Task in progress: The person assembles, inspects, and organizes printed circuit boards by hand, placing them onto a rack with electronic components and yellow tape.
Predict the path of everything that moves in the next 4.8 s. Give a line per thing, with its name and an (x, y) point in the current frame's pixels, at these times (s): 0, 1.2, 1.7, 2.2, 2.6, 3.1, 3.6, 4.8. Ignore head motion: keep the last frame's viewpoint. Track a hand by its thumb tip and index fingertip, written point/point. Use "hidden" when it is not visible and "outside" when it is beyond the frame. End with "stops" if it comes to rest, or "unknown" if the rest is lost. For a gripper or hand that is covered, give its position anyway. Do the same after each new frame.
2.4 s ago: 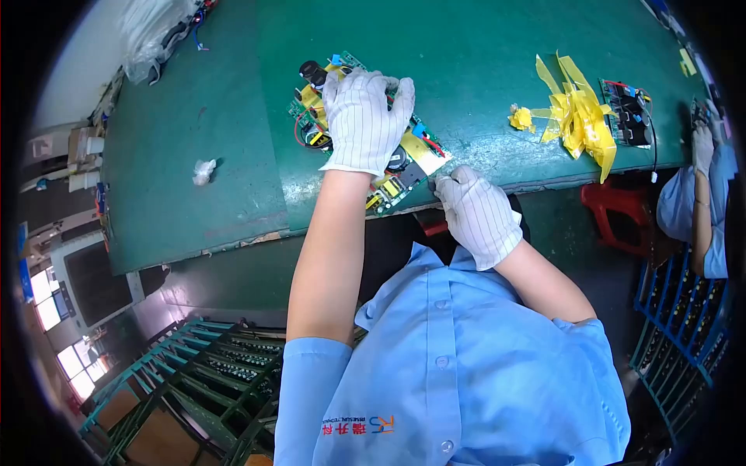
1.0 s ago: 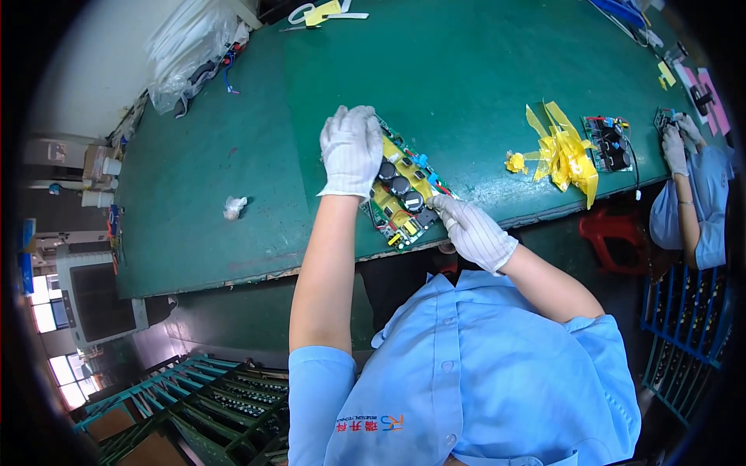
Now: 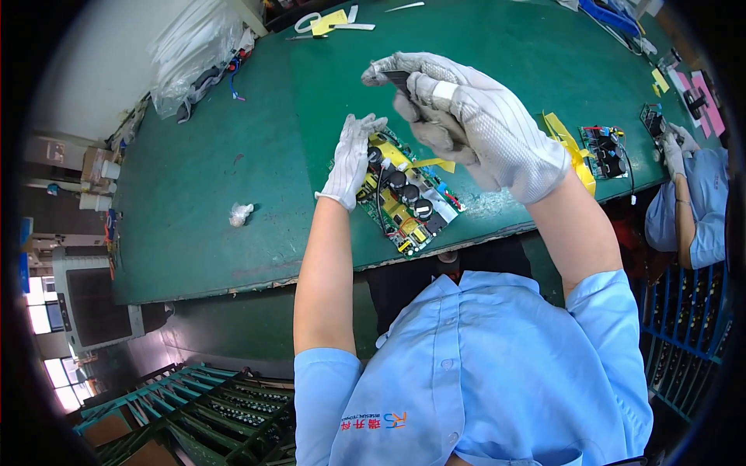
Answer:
green circuit board with capacitors and wires: (382, 165) (378, 170) (384, 169) (382, 159) (381, 160) (381, 160) (381, 160) (368, 158)
knife with white handle: (402, 82) (370, 155) (359, 124) outside (588, 206) (593, 237) (591, 243) (516, 241)
long strip of yellow tape: (417, 163) hidden hidden (456, 46) (581, 184) (578, 216) (574, 218) (586, 211)
left hand: (364, 126)/(378, 122) (351, 111)/(362, 106) (348, 112)/(360, 111) (321, 112)/(337, 100) (533, 139)/(534, 118) (510, 142)/(510, 132) (557, 191)/(553, 161) (429, 198)/(410, 186)
right hand: (408, 83)/(379, 74) (384, 145)/(389, 146) (381, 121)/(386, 120) outside (588, 212)/(590, 197) (592, 241)/(606, 212) (585, 243)/(605, 223) (500, 253)/(516, 219)

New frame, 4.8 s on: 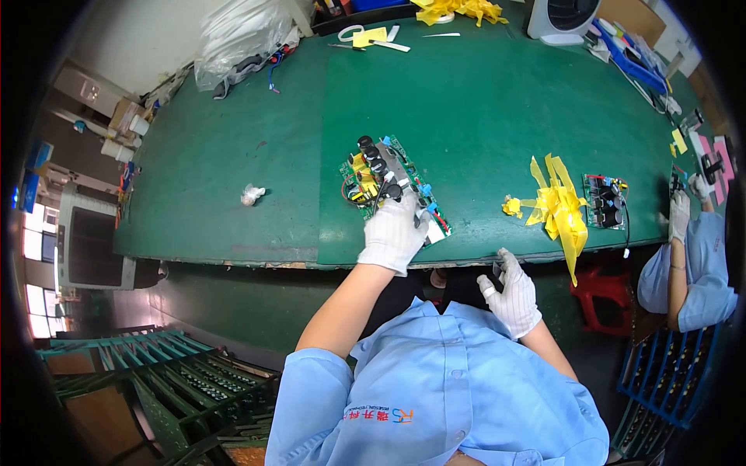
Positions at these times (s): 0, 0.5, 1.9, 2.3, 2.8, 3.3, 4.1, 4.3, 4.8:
green circuit board with capacitors and wires: (375, 170) (385, 188) (380, 227) (368, 204) (385, 181) (385, 166) (402, 122) (400, 172) (393, 204)
green circuit board with capacitors and wires: (415, 214) (312, 251) (318, 247) (305, 229) (319, 211) (322, 189) (292, 119) (308, 126) (314, 149)
knife with white handle: (498, 270) hidden (454, 211) (454, 211) (454, 211) (454, 211) (454, 211) (454, 211) (447, 186)
left hand: (423, 216)/(408, 203) (310, 218)/(327, 202) (342, 225)/(329, 226) (320, 188)/(306, 193) (329, 150)/(313, 156) (329, 130)/(315, 139) (281, 100)/(277, 116) (322, 124)/(312, 131) (337, 174)/(331, 173)
right hand: (481, 280)/(502, 250) (456, 209)/(459, 181) (353, 217)/(372, 209) (329, 179)/(347, 170) (337, 147)/(360, 146) (336, 127)/(360, 127) (385, 100)/(406, 108) (362, 186)/(380, 185) (455, 203)/(462, 197)

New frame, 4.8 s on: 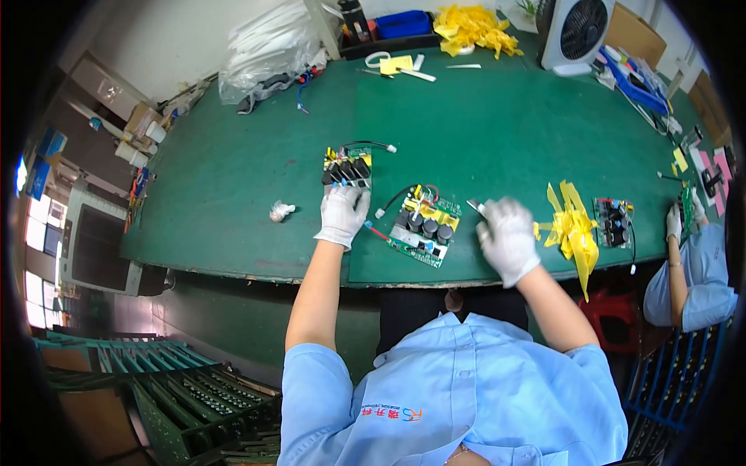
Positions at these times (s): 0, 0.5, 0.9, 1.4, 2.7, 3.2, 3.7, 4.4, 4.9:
green circuit board with capacitors and wires: (424, 226) (429, 235) (438, 253) (433, 260) (435, 262) (434, 258) stops
knife with white handle: (480, 210) (491, 227) (497, 267) (466, 274) (463, 270) (459, 260) (461, 255) (454, 242) (469, 253)
short strip of yellow tape: (431, 213) (431, 213) (431, 213) (431, 213) (431, 213) (431, 213) (443, 247) stops
left hand: (368, 195)/(361, 195) (451, 243)/(435, 240) (454, 236)/(457, 233) (460, 233)/(463, 220) (458, 223)/(459, 214) (454, 211)/(458, 205) (427, 211)/(432, 198) (431, 213)/(436, 202) (423, 206)/(425, 195)
right hand: (482, 227)/(488, 221) (496, 229)/(495, 221) (491, 278)/(498, 262) (467, 290)/(470, 278) (466, 283)/(471, 275) (464, 279)/(456, 264) (461, 274)/(455, 258) (456, 258)/(446, 246) (473, 267)/(463, 244)

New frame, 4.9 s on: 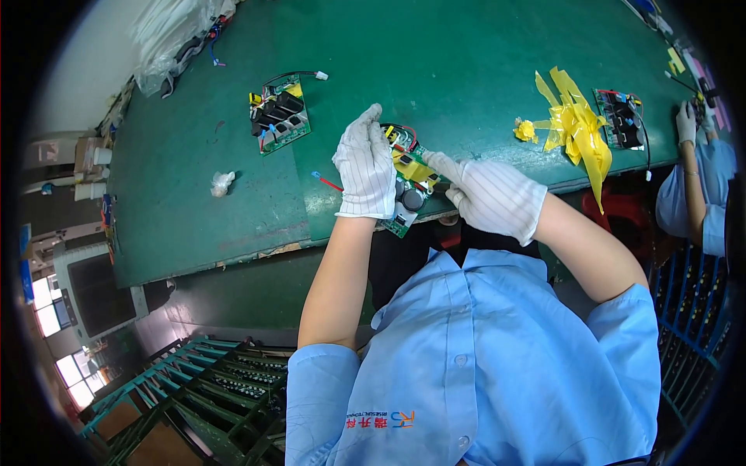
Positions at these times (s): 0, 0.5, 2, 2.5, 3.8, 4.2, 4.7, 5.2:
knife with white handle: (443, 184) hidden hidden hidden (420, 183) (419, 178) (416, 163) (395, 153)
short strip of yellow tape: (414, 170) (400, 160) (604, 101) (587, 126) hidden hidden hidden hidden
left hand: (373, 126)/(373, 110) (373, 126)/(373, 112) (408, 196)/(398, 165) (418, 207)/(406, 187) (342, 149)/(384, 144) (344, 150)/(383, 141) (345, 150)/(383, 141) (350, 150)/(389, 139)
right hand: (456, 191)/(437, 162) (432, 188)/(429, 182) (611, 138)/(609, 115) (593, 154)/(586, 132) (430, 191)/(424, 180) (430, 186)/(424, 176) (433, 170)/(415, 153) (409, 156)/(390, 136)

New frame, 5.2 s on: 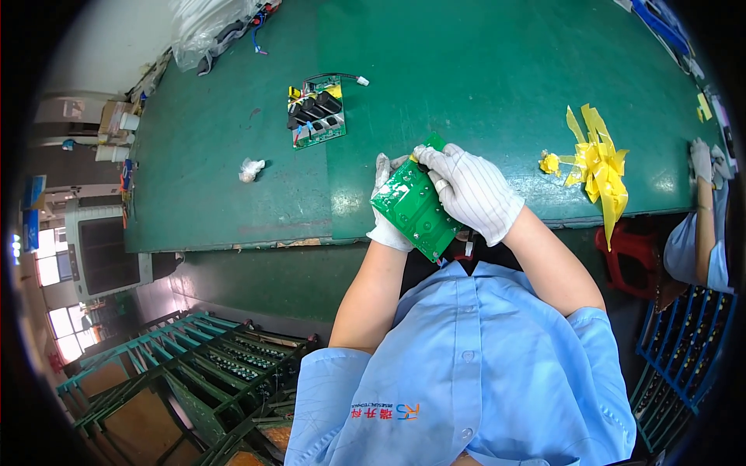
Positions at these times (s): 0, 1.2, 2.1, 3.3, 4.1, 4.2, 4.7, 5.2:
green circuit board with capacitors and wires: (424, 198) (425, 199) (424, 201) (431, 200) (411, 167) (435, 149) (465, 175) (464, 175)
knife with white handle: (424, 168) (425, 164) (428, 173) (449, 153) (558, 182) (559, 184) hidden hidden
left hand: (381, 157)/(419, 153) (379, 157)/(424, 152) (380, 158)/(418, 158) (381, 157)/(426, 153) (338, 128)/(377, 125) (415, 112)/(419, 123) (419, 105)/(424, 93) (319, 109)/(316, 95)
right hand: (437, 173)/(422, 151) (438, 169)/(425, 147) (440, 178)/(436, 170) (455, 159)/(440, 141) (559, 195)/(561, 169) (551, 196)/(562, 171) (505, 198)/(513, 172) (486, 188)/(494, 171)

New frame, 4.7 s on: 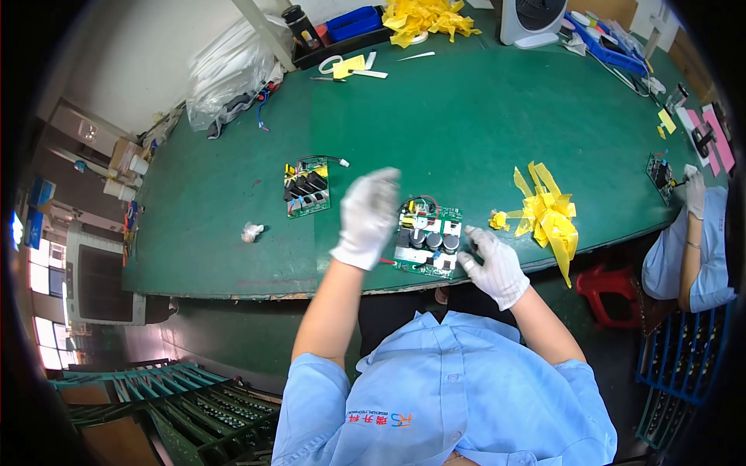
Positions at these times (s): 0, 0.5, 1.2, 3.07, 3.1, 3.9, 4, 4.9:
green circuit board with capacitors and wires: (427, 240) (426, 240) (567, 134) (558, 139) stops
green circuit board with capacitors and wires: (307, 188) (312, 186) (347, 206) (409, 248) stops
knife with white handle: hidden hidden hidden (434, 263) (434, 263) (434, 262) (434, 262) (429, 248)
left hand: (385, 186)/(390, 176) (313, 185)/(311, 173) (343, 220)/(354, 201) (415, 215)/(418, 207) (415, 214)/(419, 207) (414, 212)/(420, 207) (415, 211)/(420, 206) (412, 209)/(413, 201)
right hand: (461, 256)/(468, 233) (446, 249)/(454, 235) (570, 136)/(579, 132) (445, 274)/(442, 267) (445, 274)/(442, 267) (445, 273)/(444, 268) (445, 272)/(443, 266) (441, 263)/(432, 248)

